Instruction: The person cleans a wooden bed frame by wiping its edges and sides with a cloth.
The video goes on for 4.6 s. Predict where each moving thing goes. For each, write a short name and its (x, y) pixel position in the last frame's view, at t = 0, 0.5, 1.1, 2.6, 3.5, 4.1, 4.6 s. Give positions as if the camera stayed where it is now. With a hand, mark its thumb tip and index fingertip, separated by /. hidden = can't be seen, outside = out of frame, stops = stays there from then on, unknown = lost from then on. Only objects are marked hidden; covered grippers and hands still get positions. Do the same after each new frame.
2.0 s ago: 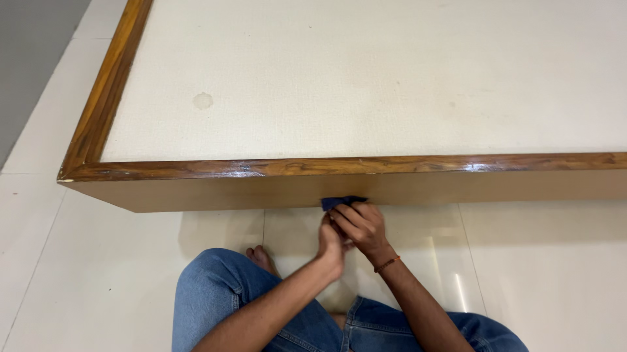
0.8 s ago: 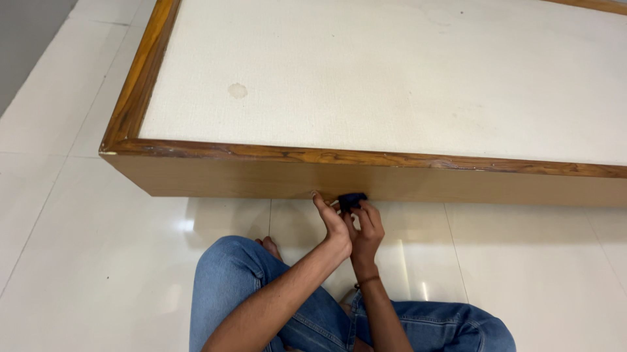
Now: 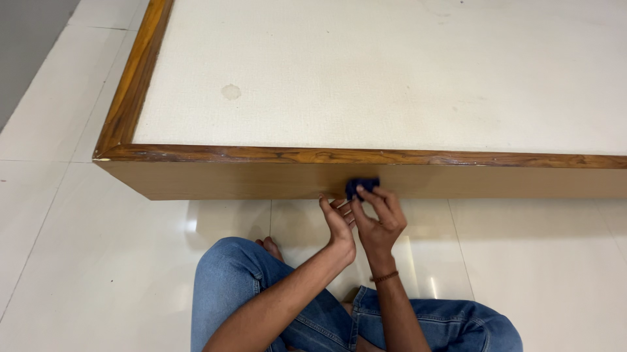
dark blue cloth: (362, 187) (367, 203) (376, 199) (373, 164) (372, 199) (398, 170) (397, 175)
left hand: (321, 196)/(347, 199) (355, 224)/(376, 232) (327, 194)/(319, 198) (311, 180)/(289, 191) stops
right hand: (356, 199)/(362, 189) (360, 210)/(364, 201) (370, 205)/(375, 197) (372, 175)/(374, 169) (370, 204)/(371, 197) (390, 181)/(391, 177) (400, 185)/(403, 176)

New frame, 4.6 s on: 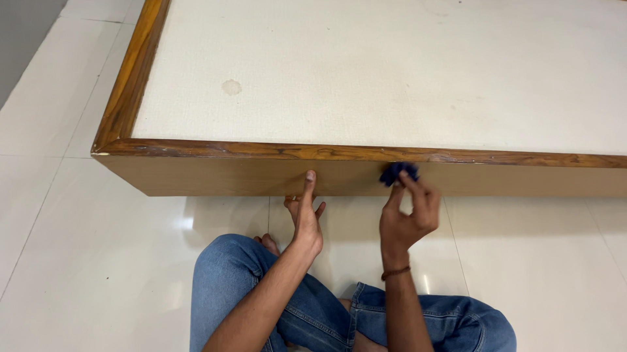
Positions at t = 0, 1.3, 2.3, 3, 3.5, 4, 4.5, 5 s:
dark blue cloth: (398, 173) (402, 160) (358, 201) (351, 205) (347, 200) (344, 182) (397, 164) (396, 184)
right hand: (400, 183)/(404, 174) (397, 164)/(401, 162) (361, 207)/(360, 194) (353, 210)/(351, 202) (345, 204)/(343, 195) (344, 193)/(341, 185) (392, 170)/(394, 166) (395, 192)/(398, 186)

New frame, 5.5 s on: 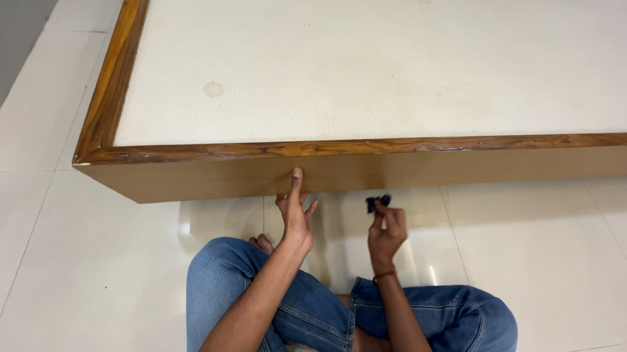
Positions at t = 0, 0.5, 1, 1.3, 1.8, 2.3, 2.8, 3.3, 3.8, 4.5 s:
dark blue cloth: (378, 203) (377, 199) (400, 164) (373, 203) (374, 208) (407, 167) (416, 157) (425, 162) (395, 183) (413, 166)
right hand: (376, 207)/(373, 200) (379, 203)/(376, 196) (395, 172)/(398, 169) (377, 211)/(375, 201) (380, 209)/(377, 206) (406, 175)/(409, 172) (415, 167)/(421, 162) (420, 171)/(423, 167) (399, 195)/(397, 189) (408, 177)/(411, 170)

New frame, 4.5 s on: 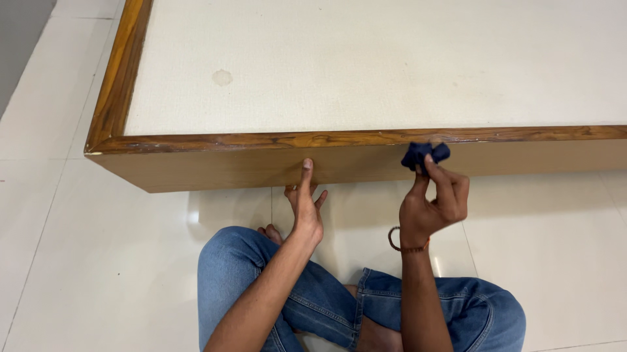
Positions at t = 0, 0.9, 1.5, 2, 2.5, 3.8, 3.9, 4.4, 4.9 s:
dark blue cloth: (424, 155) (373, 197) (399, 184) (378, 196) (364, 209) (443, 156) (420, 150) (438, 149) (421, 157)
right hand: (419, 166)/(422, 159) (376, 201)/(373, 192) (403, 193)/(405, 185) (381, 199)/(377, 192) (375, 201)/(374, 193) (430, 170)/(439, 165) (420, 165)/(424, 160) (432, 162)/(440, 156) (412, 171)/(417, 166)

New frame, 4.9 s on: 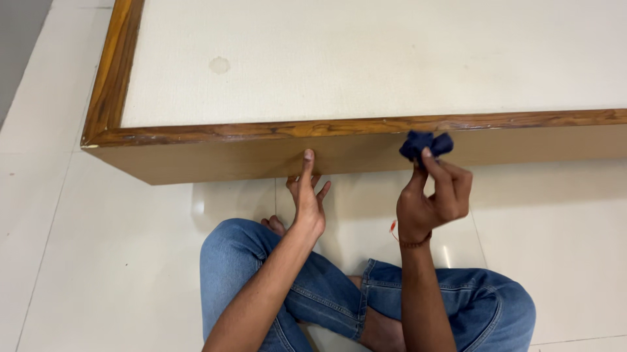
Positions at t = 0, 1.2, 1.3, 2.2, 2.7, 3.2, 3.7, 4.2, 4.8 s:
dark blue cloth: (425, 146) (405, 159) (382, 190) (425, 147) (428, 144) (432, 144) (423, 156) (412, 163) (423, 157)
right hand: (416, 161)/(420, 155) (406, 170)/(406, 161) (393, 186)/(390, 181) (426, 157)/(430, 151) (427, 153)/(429, 148) (433, 148)/(434, 142) (429, 165)/(428, 158) (415, 168)/(414, 164) (425, 165)/(425, 160)

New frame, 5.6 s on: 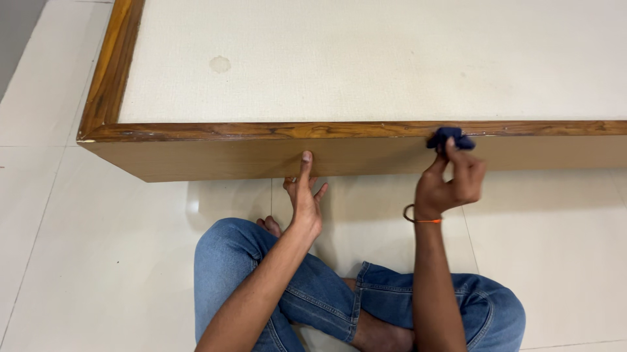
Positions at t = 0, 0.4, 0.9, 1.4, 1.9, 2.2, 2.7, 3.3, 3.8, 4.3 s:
dark blue cloth: (449, 140) (442, 156) (415, 172) (401, 183) (426, 146) (405, 171) (391, 186) (388, 188) (421, 163) (456, 131)
right hand: (447, 147)/(449, 141) (444, 167)/(445, 161) (422, 176)/(419, 168) (407, 186)/(406, 178) (424, 153)/(422, 150) (410, 174)/(406, 167) (395, 190)/(393, 180) (398, 189)/(395, 182) (423, 169)/(421, 164) (456, 136)/(456, 133)

